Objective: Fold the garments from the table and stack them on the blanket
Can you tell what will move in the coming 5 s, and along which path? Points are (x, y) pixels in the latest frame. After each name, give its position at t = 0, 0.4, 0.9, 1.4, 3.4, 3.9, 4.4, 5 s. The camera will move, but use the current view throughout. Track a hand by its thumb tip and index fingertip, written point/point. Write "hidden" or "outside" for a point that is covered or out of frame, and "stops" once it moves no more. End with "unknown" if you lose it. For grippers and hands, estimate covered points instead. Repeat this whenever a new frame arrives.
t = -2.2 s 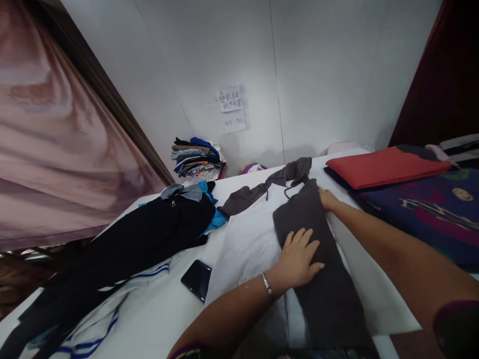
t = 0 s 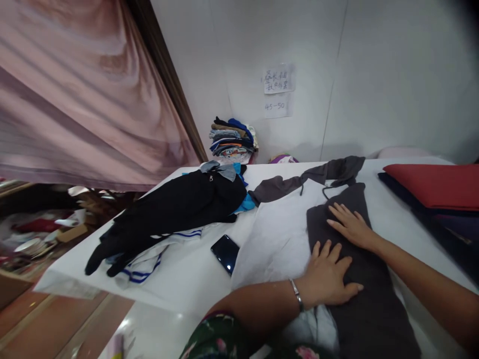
grey and white hoodie: (314, 249) (312, 254) (312, 251) (313, 249) (332, 256) (341, 248) (345, 264) (345, 265)
left hand: (366, 289)/(353, 257) (342, 258)/(339, 248) unknown
right hand: (329, 223)/(326, 210) (328, 237)/(323, 223) (324, 236)/(323, 222) (323, 235)/(322, 222) unknown

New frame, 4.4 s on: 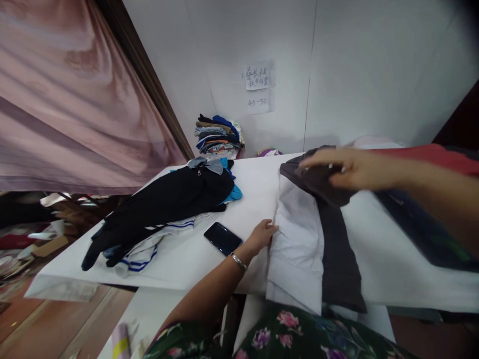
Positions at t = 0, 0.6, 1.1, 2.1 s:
left hand: (278, 226)/(274, 221) (284, 236)/(286, 233) (289, 240)/(286, 232) (285, 250)/(284, 233)
right hand: (328, 177)/(304, 169) (304, 267)/(275, 264) (295, 293)/(275, 288) (287, 188)/(287, 183)

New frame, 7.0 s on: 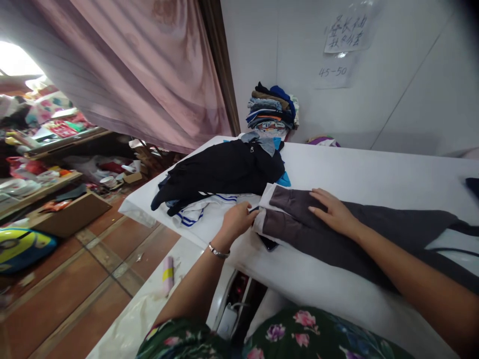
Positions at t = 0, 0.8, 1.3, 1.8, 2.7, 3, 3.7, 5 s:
grey and white hoodie: (378, 239) (404, 251) (385, 244) (384, 238) (361, 233) (367, 235) (376, 240) (396, 243)
left hand: (258, 210)/(252, 209) (301, 223)/(296, 208) (319, 224)/(315, 211) (348, 243)/(345, 226) (357, 211)/(349, 207) (383, 212)/(368, 205) (371, 199)/(379, 194) (404, 193)/(412, 188)
right hand: (310, 210)/(306, 196) (315, 262)/(305, 239) outside unknown

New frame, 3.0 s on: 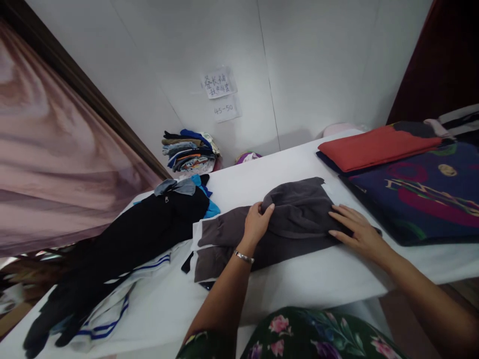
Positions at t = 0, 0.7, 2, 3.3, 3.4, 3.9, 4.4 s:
left hand: (271, 206)/(266, 204) (265, 200)/(266, 194) (267, 191)/(268, 186) (258, 219)/(254, 204) (257, 221)/(254, 204) (267, 211)/(267, 199) (263, 211)/(265, 202)
right hand: (332, 231)/(327, 215) (343, 228)/(333, 216) (301, 245)/(293, 225) (313, 225)/(303, 212) (313, 223)/(307, 208) (318, 213)/(315, 200) (337, 212)/(335, 200)

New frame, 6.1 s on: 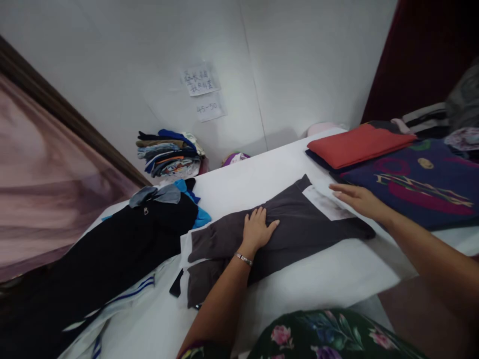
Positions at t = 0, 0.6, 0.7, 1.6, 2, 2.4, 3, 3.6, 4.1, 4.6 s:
grey and white hoodie: (269, 231) (269, 235) (269, 234) (263, 238) (267, 240) (266, 236) (267, 237) (269, 240) (274, 238) (269, 241)
left hand: (277, 221)/(267, 210) (289, 238)/(291, 226) (282, 231)/(285, 223) (284, 245)/(283, 229) (277, 233)/(269, 219) stops
right hand: (333, 196)/(326, 188) (363, 229)/(355, 220) (356, 228)/(349, 225) (346, 231)/(336, 219) (349, 231)/(336, 212) (340, 238)/(337, 214) (298, 205)/(298, 196) (299, 180)/(297, 177) (297, 181)/(298, 175) (284, 208)/(281, 201)

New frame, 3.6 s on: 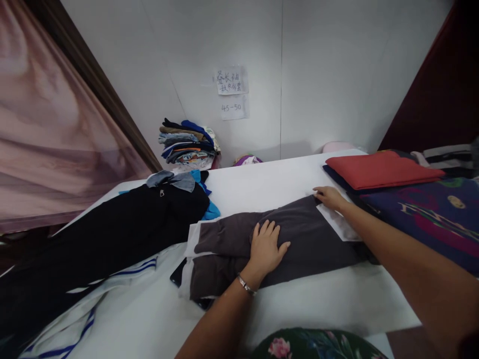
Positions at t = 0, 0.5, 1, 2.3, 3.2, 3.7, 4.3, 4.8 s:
grey and white hoodie: (275, 247) (281, 246) (275, 248) (278, 244) (270, 240) stops
left hand: (288, 243)/(281, 227) (290, 244)/(282, 228) (291, 244)/(282, 228) (256, 225)/(257, 218) (279, 239)/(276, 227) stops
right hand: (315, 193)/(312, 189) (313, 193)/(314, 187) (296, 218)/(292, 210) (298, 259)/(290, 242) (324, 225)/(323, 215) (357, 236)/(353, 224) (340, 211)/(340, 210) (316, 198)/(319, 198)

